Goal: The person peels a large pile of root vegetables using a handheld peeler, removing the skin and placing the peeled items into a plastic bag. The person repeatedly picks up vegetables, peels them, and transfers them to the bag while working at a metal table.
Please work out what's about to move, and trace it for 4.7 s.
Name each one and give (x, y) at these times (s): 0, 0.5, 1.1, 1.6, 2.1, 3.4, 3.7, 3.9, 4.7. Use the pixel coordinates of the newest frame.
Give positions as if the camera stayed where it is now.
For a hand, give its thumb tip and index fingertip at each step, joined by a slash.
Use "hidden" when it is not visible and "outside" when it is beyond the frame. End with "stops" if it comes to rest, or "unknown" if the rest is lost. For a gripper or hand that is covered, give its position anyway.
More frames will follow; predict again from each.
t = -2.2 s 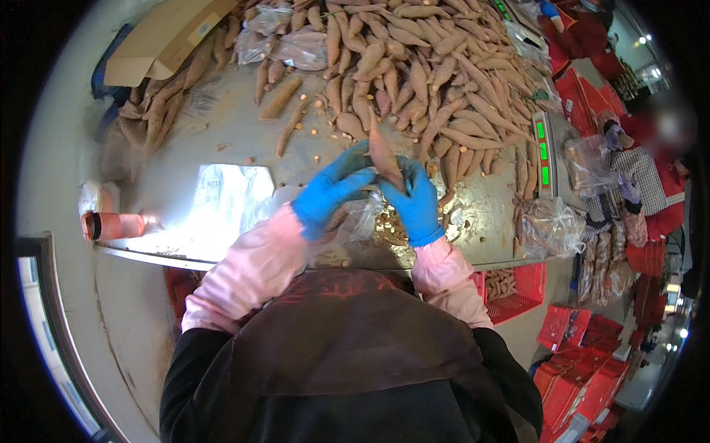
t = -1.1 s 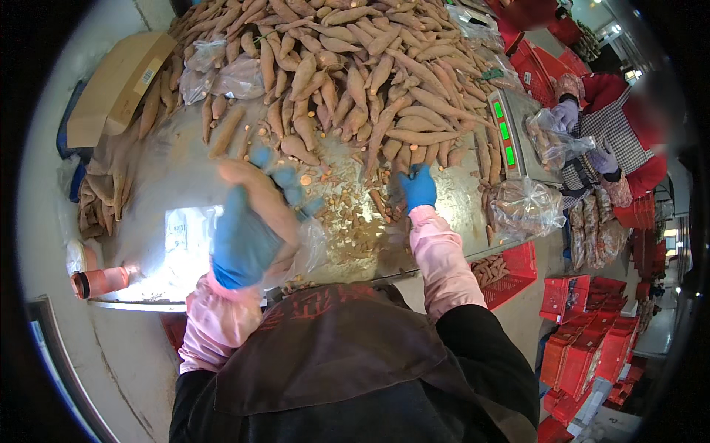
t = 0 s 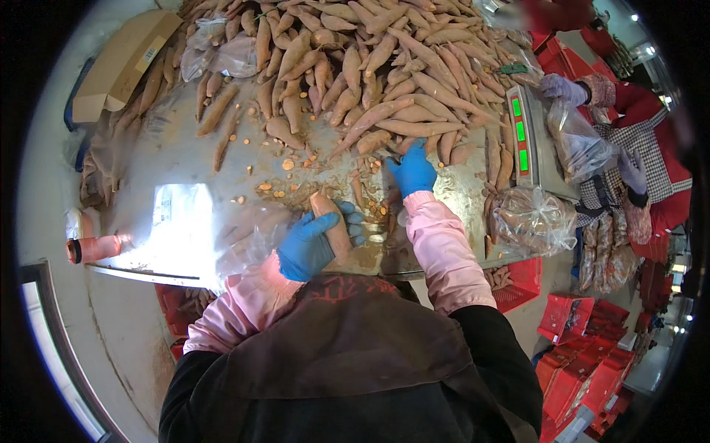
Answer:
small peeling knife: (394, 158) (440, 195) (366, 188) (398, 167) (376, 189) (476, 215) (431, 194) (428, 154) (460, 211)
plump sweet potato: (331, 225) (325, 224) (357, 234) (341, 226) (347, 222) (321, 213) (318, 215) (315, 215) (338, 209)
tapered sweet potato: (406, 145) (401, 181) (352, 197) (375, 196) (354, 189) (347, 208) (342, 208) (341, 208) (365, 199)
smooth sweet potato: hidden hidden hidden hidden hidden hidden (448, 144) (447, 140) (421, 178)
long curved sweet potato: hidden hidden hidden hidden hidden (451, 170) (402, 176) (408, 164) (408, 164)
left hand: (328, 215)/(347, 205) (325, 218)/(343, 206) (368, 253)/(370, 227) (364, 246)/(369, 220) (362, 237)/(364, 216) (314, 198)/(353, 184) (312, 199)/(350, 183) (309, 200)/(348, 186) (332, 197)/(362, 188)
right hand: (393, 162)/(422, 138) (420, 207)/(409, 214) (382, 194)/(380, 183) (387, 194)/(357, 183) (376, 193)/(371, 177) (453, 224)/(438, 204) (436, 199)/(438, 190) (438, 157)/(455, 150) (434, 217)/(414, 219)

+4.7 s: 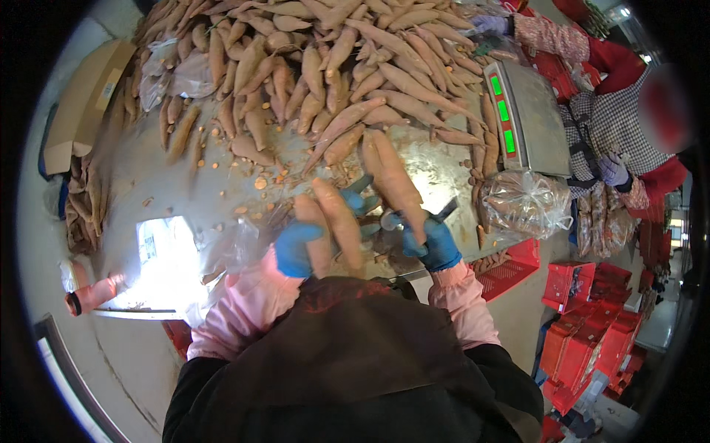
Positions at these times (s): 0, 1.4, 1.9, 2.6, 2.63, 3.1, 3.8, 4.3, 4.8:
small peeling knife: (446, 209) (344, 207) (367, 165) (369, 180) (369, 181) hidden hidden hidden (341, 221)
plump sweet potato: (314, 233) (272, 223) (285, 219) (128, 364) (134, 372) hidden hidden hidden hidden
tapered sweet potato: (339, 221) (282, 199) (299, 200) (114, 347) (120, 357) hidden hidden hidden hidden
smooth sweet potato: (399, 183) (309, 194) (325, 185) (109, 335) (113, 342) hidden hidden hidden hidden
long thin sweet potato: (375, 209) (375, 209) (375, 209) (375, 209) (375, 209) (375, 209) (375, 209) (317, 169) (262, 242)
long curved sweet potato: (382, 172) (382, 172) (382, 172) hidden hidden hidden (399, 154) (354, 192) (291, 244)
left hand: (305, 223)/(337, 204) (242, 196)/(285, 189) (258, 189)/(274, 174) (109, 369)/(122, 348) (115, 377)/(122, 355) (155, 350)/(154, 350) (246, 326)/(286, 300) (312, 234)/(319, 204) (311, 246)/(288, 200)
right hand: (420, 219)/(399, 223) (344, 209)/(341, 172) (365, 176)/(363, 159) (362, 198)/(352, 198) (358, 197)/(350, 199) (333, 180)/(330, 182) (392, 192)/(415, 175) (359, 225)/(368, 202) (357, 234)/(346, 218)

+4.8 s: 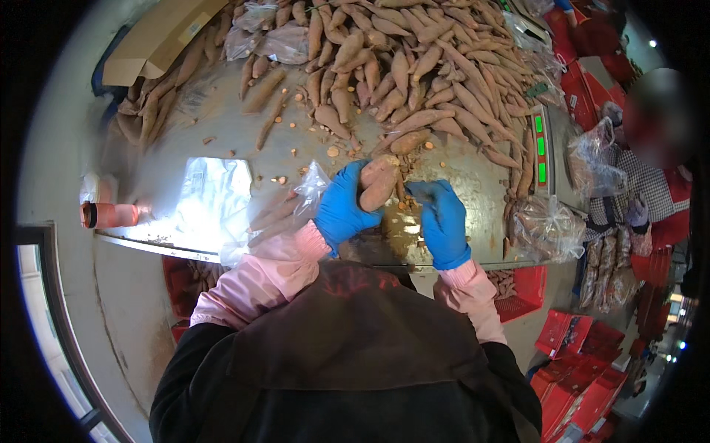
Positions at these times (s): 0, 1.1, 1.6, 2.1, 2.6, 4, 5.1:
small peeling knife: (413, 190) (426, 174) (395, 187) hidden hidden (361, 179) hidden
long thin sweet potato: (377, 169) (389, 193) (341, 151) (341, 160) (306, 154) (272, 229) hidden
long curved sweet potato: (378, 192) (392, 218) (348, 171) (343, 183) (326, 181) (215, 214) (217, 246)
left hand: (377, 209)/(369, 164) (371, 211)/(377, 170) (299, 145)/(328, 125) (297, 150)/(330, 135) (303, 155)/(323, 140) (242, 230)/(247, 220) (248, 251)/(246, 250)
right hand: (423, 205)/(419, 189) (427, 188)/(427, 183) (398, 196)/(397, 182) (399, 184)/(393, 180) (395, 167)/(392, 165) (333, 211)/(328, 195) (296, 238)/(296, 217)

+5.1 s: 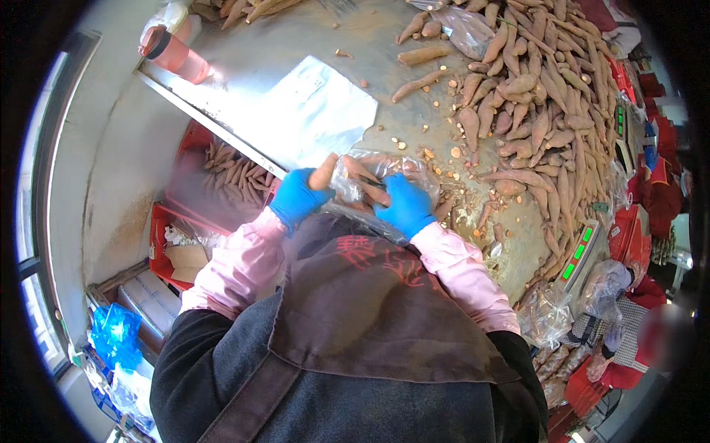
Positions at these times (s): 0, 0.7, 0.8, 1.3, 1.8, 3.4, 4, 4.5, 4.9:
small peeling knife: hidden (399, 190) (381, 192) (386, 194) hidden (476, 187) (460, 184) (443, 181) (451, 192)
long curved sweet potato: (323, 174) (311, 166) (310, 166) (306, 170) (296, 139) (371, 169) (360, 132) stops
clear plastic bag of sweet potatoes: (377, 186) (374, 192) (370, 189) (368, 188) (386, 194) (545, 258) stops
pinkish pointed sweet potato: hidden hidden hidden hidden hidden (453, 186) (428, 177) (433, 176) (429, 142)
left hand: (333, 192)/(326, 187) (331, 181)/(333, 171) (330, 177)/(333, 168) (319, 166)/(323, 154) (323, 163)/(320, 150) (390, 167)/(399, 160) (432, 172)/(432, 144) (431, 191)/(440, 173) (412, 123)/(429, 119)
right hand: (378, 204)/(389, 186) (393, 216)/(403, 191) (383, 208)/(395, 183) (390, 211)/(396, 186) (456, 216)/(452, 199) (469, 189)/(436, 201) (444, 192)/(435, 182) (446, 193)/(456, 173) (464, 196)/(460, 188)

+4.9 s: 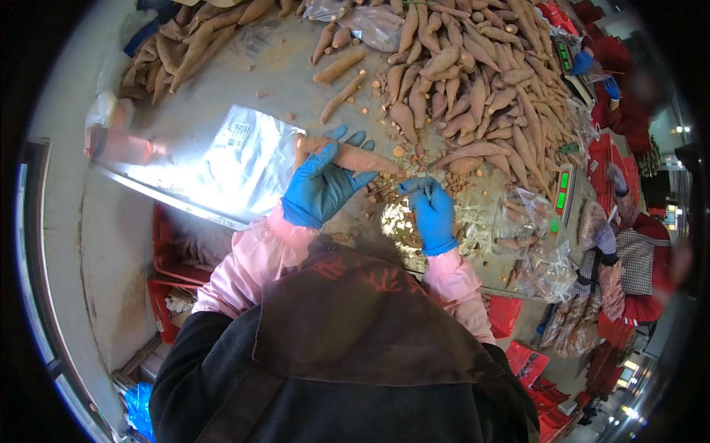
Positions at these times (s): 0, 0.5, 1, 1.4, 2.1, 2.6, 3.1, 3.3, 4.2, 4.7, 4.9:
small peeling knife: (402, 194) (397, 170) (480, 105) hidden hidden hidden hidden (436, 213) (427, 208) (422, 206) (455, 198)
pinkish pointed sweet potato: (355, 158) (380, 198) (333, 199) (343, 193) (355, 191) (349, 205) (396, 213) (394, 220) (388, 200) (390, 211) (386, 207)
thick pinkish sweet potato: hidden hidden hidden hidden (433, 226) (438, 208) (428, 204) (424, 206) (415, 191) (419, 193) (418, 197)
left hand: (331, 147)/(350, 135) (355, 180)/(380, 167) (317, 185)/(323, 173) (328, 179)/(334, 170) (340, 176)/(345, 170) (338, 184)/(344, 180) (408, 230)/(420, 182) (401, 228)/(418, 192) (407, 222)/(416, 173) (402, 211)/(412, 179) (405, 223)/(406, 188)
right hand: (415, 193)/(409, 187) (382, 185)/(377, 183) (469, 104)/(480, 102) (465, 106)/(475, 82) (442, 206)/(441, 190) (444, 205)/(441, 197) (433, 217)/(435, 189) (442, 218)/(441, 188) (410, 203)/(411, 182) (417, 211)/(424, 184) (421, 201)/(423, 181)

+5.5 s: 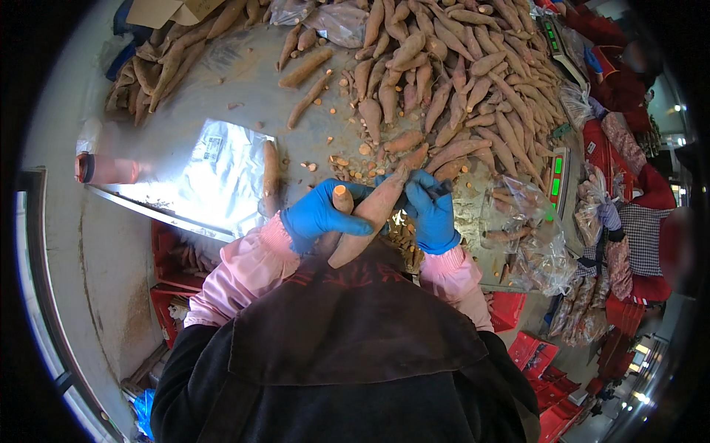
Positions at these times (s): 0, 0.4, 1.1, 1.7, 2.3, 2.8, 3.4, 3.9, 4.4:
small peeling knife: (440, 189) (382, 209) (417, 213) (466, 210) (494, 208) (475, 206) (437, 203) (399, 193) (354, 182)
pinkish pointed sweet potato: (343, 199) (346, 210) (345, 222) (327, 201) (311, 219) (301, 227) (381, 199) (356, 204) (341, 199)
thick pinkish sweet potato: (371, 216) (379, 200) (375, 222) (460, 286) hidden hidden hidden hidden hidden
large long-tailed sweet potato: hidden hidden hidden hidden (499, 148) (498, 139) (412, 191) (385, 196) (361, 178)
left hand: (365, 232)/(374, 207) (363, 237)/(370, 201) (375, 251)/(394, 210) (349, 208)/(362, 193) (333, 204)/(343, 195) (316, 208)/(324, 198) (406, 184)/(415, 162) (381, 176)/(382, 167) (362, 208)/(360, 186)
right hand: (400, 190)/(402, 190) (390, 213)/(394, 197) (391, 220)/(386, 202) (445, 295)/(440, 286) (487, 209)/(482, 203) (495, 159)/(501, 157) (429, 207)/(413, 228) (441, 205)/(434, 210) (370, 193)/(375, 170)

